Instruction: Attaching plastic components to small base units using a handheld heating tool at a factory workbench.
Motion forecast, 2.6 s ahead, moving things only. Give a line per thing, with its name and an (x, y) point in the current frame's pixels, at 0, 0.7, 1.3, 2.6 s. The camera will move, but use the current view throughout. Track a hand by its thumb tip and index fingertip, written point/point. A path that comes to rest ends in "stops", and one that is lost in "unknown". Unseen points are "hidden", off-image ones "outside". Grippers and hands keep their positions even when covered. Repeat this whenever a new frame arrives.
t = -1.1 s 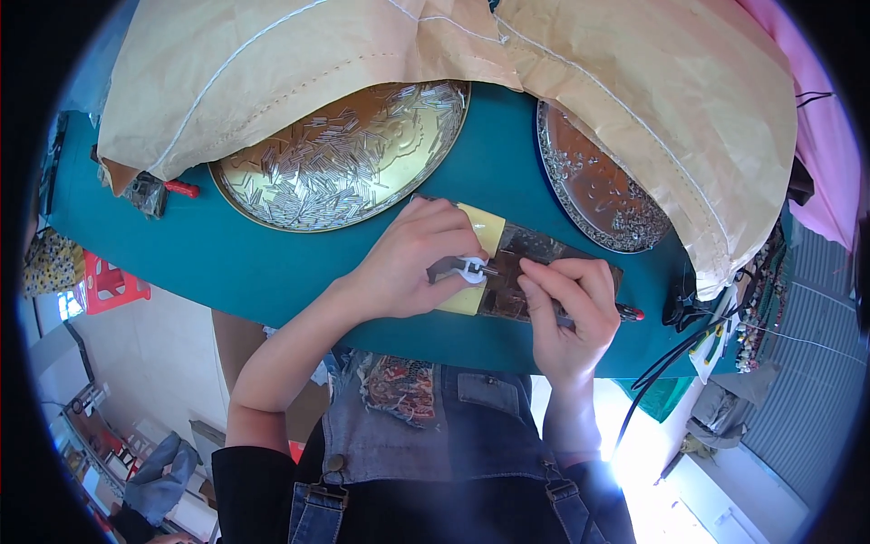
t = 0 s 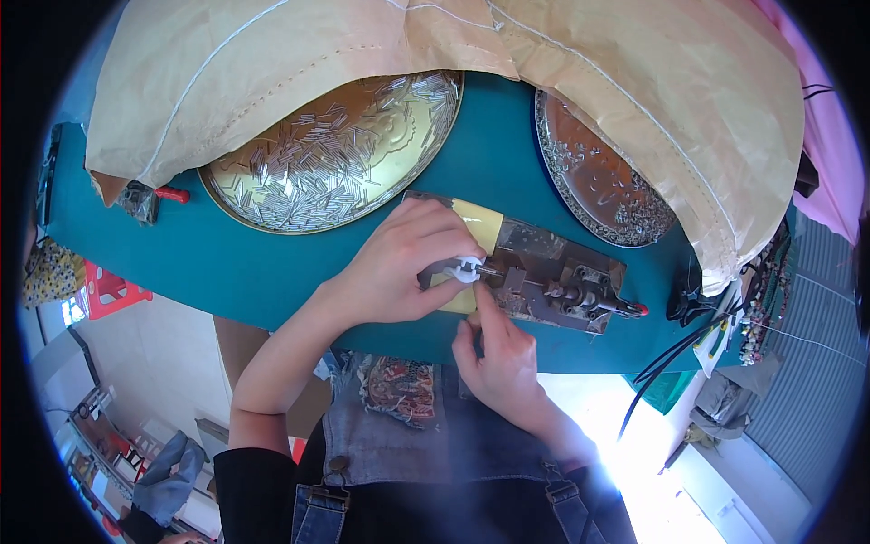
left hand: (454, 278)/(476, 259) (463, 276)/(471, 259) (469, 275)/(470, 263) (474, 279)/(471, 257)
right hand: (463, 328)/(474, 281) (520, 312)/(526, 295) (521, 287)/(520, 277) (483, 278)/(473, 262)

